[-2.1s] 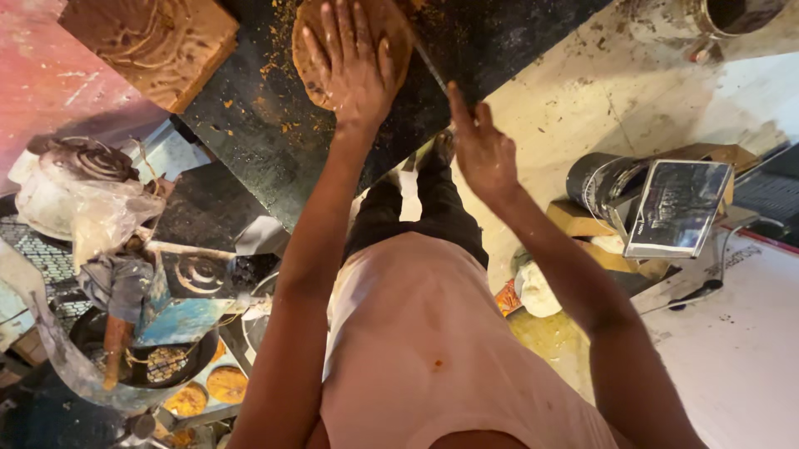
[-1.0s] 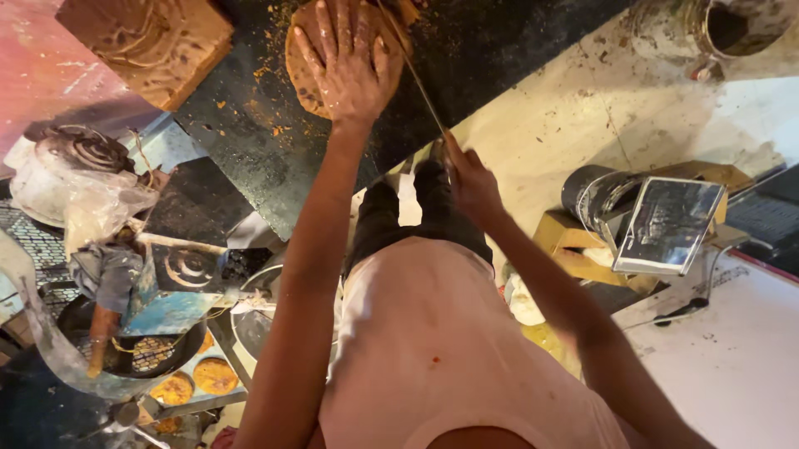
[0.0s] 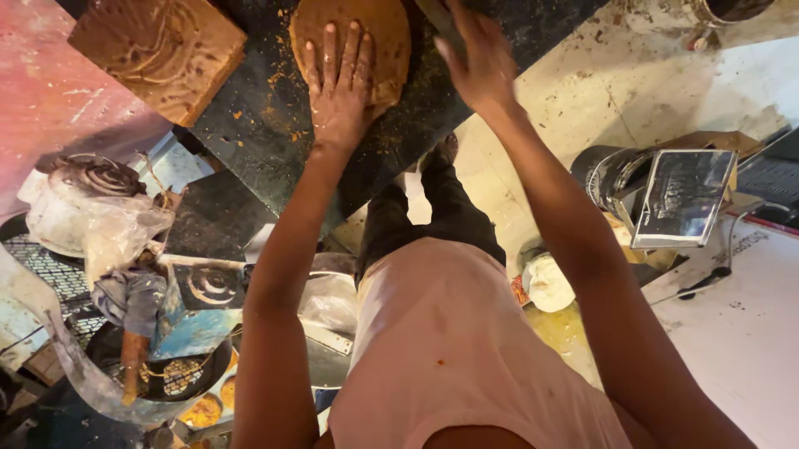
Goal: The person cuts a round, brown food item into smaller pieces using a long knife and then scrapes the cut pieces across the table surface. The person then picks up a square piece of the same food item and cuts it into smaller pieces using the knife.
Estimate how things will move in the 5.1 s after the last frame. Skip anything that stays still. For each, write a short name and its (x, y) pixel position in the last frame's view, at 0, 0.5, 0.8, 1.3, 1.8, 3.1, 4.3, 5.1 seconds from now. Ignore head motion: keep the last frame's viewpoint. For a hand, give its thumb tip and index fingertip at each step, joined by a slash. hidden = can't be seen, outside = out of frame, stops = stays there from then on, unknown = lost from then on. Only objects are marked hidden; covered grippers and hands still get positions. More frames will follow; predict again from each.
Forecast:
round brown cake: (350, 47) (331, 64) (331, 64) (331, 64) (342, 53) (333, 93) (333, 93) (370, 92)
long knife with wooden handle: (443, 25) (398, 67) (396, 69) (392, 54) (463, 51) (417, 71) (419, 107) (490, 62)
left hand: (392, 101)/(367, 29) (386, 63)/(354, 15) (387, 66)/(360, 21) (387, 63)/(359, 16) (339, 27)/(334, 8) (392, 74)/(328, 38) (399, 88)/(338, 42) (361, 109)/(312, 90)
right hand: (435, 59)/(451, 10) (428, 138)/(426, 96) (428, 137)/(423, 100) (421, 123)/(419, 83) (441, 113)/(472, 68) (470, 127)/(453, 89) (474, 174)/(459, 136) (432, 56)/(420, 29)

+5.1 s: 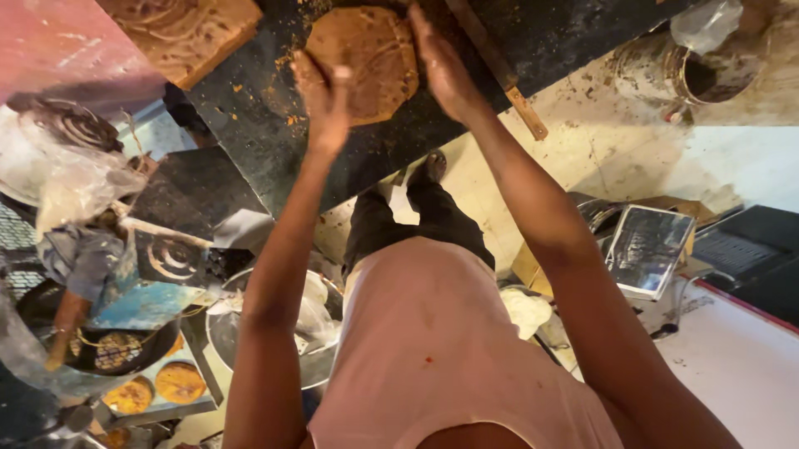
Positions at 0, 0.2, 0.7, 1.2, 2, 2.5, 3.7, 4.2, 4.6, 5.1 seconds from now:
round brown cake: (361, 64) (355, 64) (341, 68) (341, 68) (341, 68) (369, 65) (353, 66) (353, 66) (353, 66) (370, 60)
long knife with wooden handle: (484, 50) (484, 50) (434, 72) (415, 77) (453, 55) (515, 34) (440, 59) (453, 53) (479, 60) (598, 30)
left hand: (349, 74)/(303, 50) (419, 81)/(348, 29) (397, 50)/(368, 24) (387, 51)/(361, 25) (395, 52)/(363, 13) (317, 19)/(325, 5) (388, 30)/(370, 1) (386, 27)/outside (393, 25)/(377, 5) outside
right hand: (426, 36)/(418, 11) (480, 97)/(499, 44) (470, 130)/(463, 91) (451, 129)/(444, 91) (485, 126)/(485, 86) (385, 109)/(425, 63) (477, 124)/(466, 84) (453, 131)/(443, 81) (468, 145)/(460, 104) (413, 47)/(432, 0)

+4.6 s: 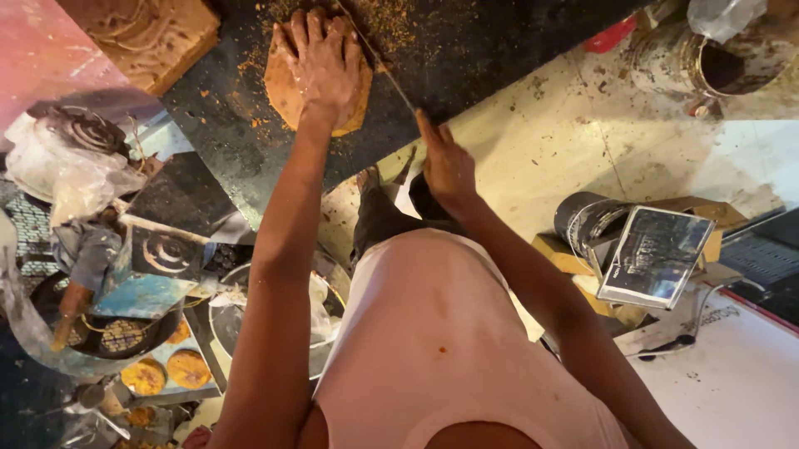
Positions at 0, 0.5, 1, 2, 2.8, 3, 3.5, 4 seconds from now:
round brown cake: (318, 77) (340, 71) (354, 68) (364, 64) (340, 52) stops
long knife with wooden handle: (388, 75) (459, 48) (459, 48) (459, 48) (465, 101) (436, 116) (384, 105) (365, 105)
left hand: (354, 38)/(340, 19) outside/(345, 8) outside (298, 43)/(315, 24) (346, 68)/(323, 31) (344, 63)/(326, 41) (341, 56)/(329, 40) (334, 63)/(312, 24)
right hand: (435, 152)/(423, 112) (377, 59)/(392, 13) (410, 85)/(429, 54) (406, 46)/(402, 10) (457, 123)/(459, 97) (428, 130)/(438, 97) (416, 131)/(423, 99) (404, 138)/(411, 106)

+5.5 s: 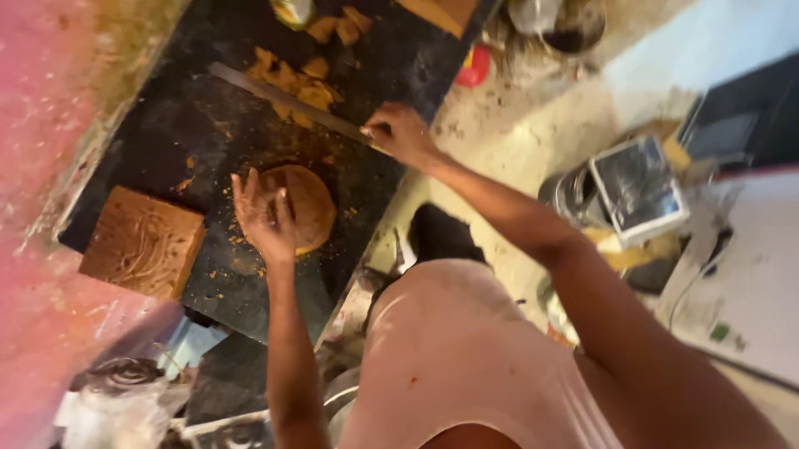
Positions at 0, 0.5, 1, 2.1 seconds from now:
long knife with wooden handle: (312, 114) (277, 275) stops
left hand: (282, 188)/(277, 187) (256, 178)/(240, 170) (316, 210)/(300, 208) outside

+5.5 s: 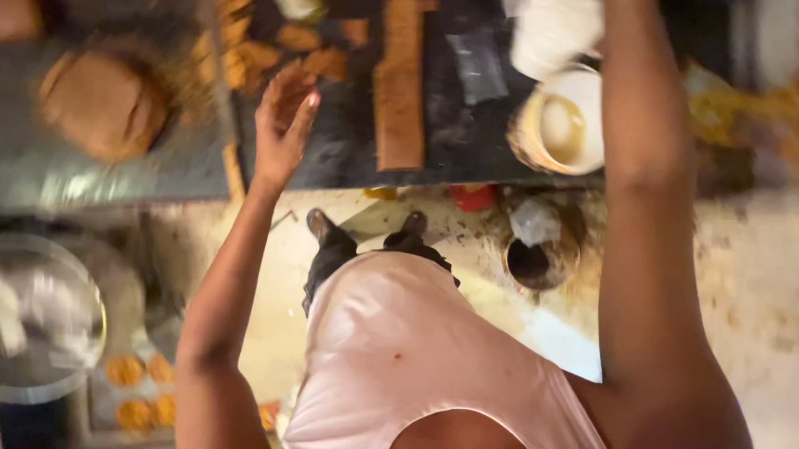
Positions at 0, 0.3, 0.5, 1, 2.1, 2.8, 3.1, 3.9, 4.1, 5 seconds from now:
round brown cake: (105, 105) (105, 105) (105, 105) (204, 95) (112, 38) stops
long knife with wooden handle: (223, 100) (223, 100) (223, 100) (223, 100) (238, 92) (184, 87) (178, 87) (153, 83) (148, 90) (108, 78)
left hand: (311, 99)/(297, 70) (178, 136)/(179, 125) (124, 82)/(123, 64) (91, 45)/(144, 42) (154, 59)/(140, 16) (181, 64)/(174, 19) (178, 59)/(173, 18) (180, 58)/(179, 21) (176, 52)/(174, 12) (169, 44)/(143, 13)

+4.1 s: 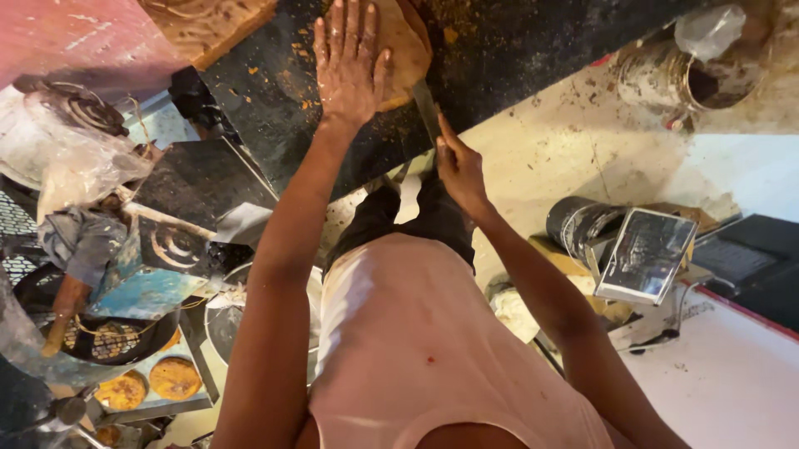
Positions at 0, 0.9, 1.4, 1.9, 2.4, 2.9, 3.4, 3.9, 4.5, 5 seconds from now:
long knife with wooden handle: (423, 95) (410, 96) (422, 80) (499, 16) (501, 34) (467, 55) outside outside (766, 20) (673, 12)
thin slice of cake crust: hidden hidden hidden (386, 8) outside outside outside stops
left hand: (384, 46)/outside (356, 45)/(323, 24) unknown
right hand: (434, 129)/(438, 99) (425, 132)/(430, 101) (433, 105)/(429, 80) (497, 81)/(503, 52) (502, 99)/(510, 69) (468, 94)/(479, 53) (561, 47)/(590, 7) outside outside (645, 34)/(630, 41)

